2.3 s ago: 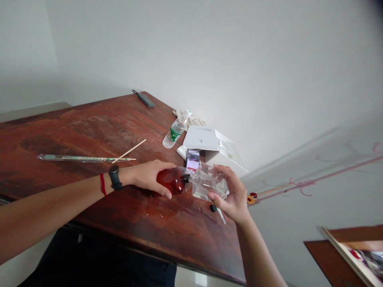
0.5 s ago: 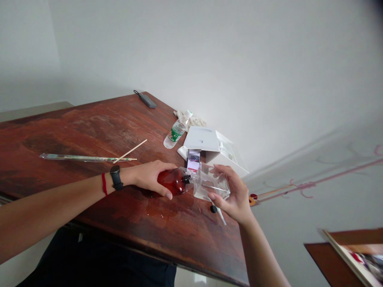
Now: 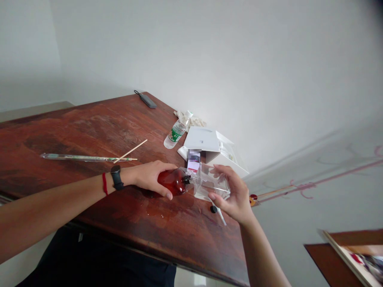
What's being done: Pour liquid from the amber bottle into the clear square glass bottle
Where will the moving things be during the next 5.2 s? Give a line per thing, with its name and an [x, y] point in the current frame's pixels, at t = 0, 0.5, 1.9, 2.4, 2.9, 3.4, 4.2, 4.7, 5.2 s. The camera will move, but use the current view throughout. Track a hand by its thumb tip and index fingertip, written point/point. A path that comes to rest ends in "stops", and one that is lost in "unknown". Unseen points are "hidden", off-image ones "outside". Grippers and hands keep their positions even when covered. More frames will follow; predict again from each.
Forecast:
amber bottle: [174, 181] [172, 182] [170, 178] [169, 176] [168, 176] [171, 174] stops
clear square glass bottle: [211, 183] [212, 185] [211, 169] [210, 165] [208, 163] [209, 160] [208, 157] [207, 154] [206, 153]
left hand: [172, 202]/[181, 180] [172, 203]/[181, 179] [176, 189]/[177, 168] [177, 181]/[179, 167] [176, 181]/[180, 167] [177, 183]/[179, 165] stops
right hand: [207, 192]/[212, 168] [206, 193]/[211, 170] [205, 178]/[206, 153] [204, 176]/[203, 149] [205, 174]/[203, 147] [206, 171]/[203, 145] [205, 168]/[202, 140] [203, 168]/[201, 138] [202, 167]/[199, 138]

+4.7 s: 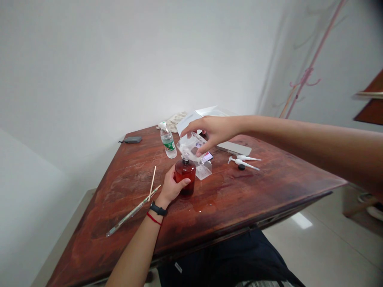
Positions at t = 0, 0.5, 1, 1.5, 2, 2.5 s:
amber bottle: [186, 176] [185, 177] [185, 177] [186, 179] [186, 176] [174, 173]
clear square glass bottle: [191, 146] [190, 146] [194, 148] [204, 153] [212, 178] [221, 186]
left hand: [192, 177]/[187, 165] [192, 178]/[187, 165] [191, 177]/[187, 165] [193, 180]/[188, 166] [193, 179]/[186, 167] [177, 168]/[173, 165]
right hand: [196, 156]/[180, 140] [195, 157]/[178, 141] [198, 157]/[182, 140] [203, 164]/[194, 142] [218, 190]/[216, 172] [225, 200]/[221, 177]

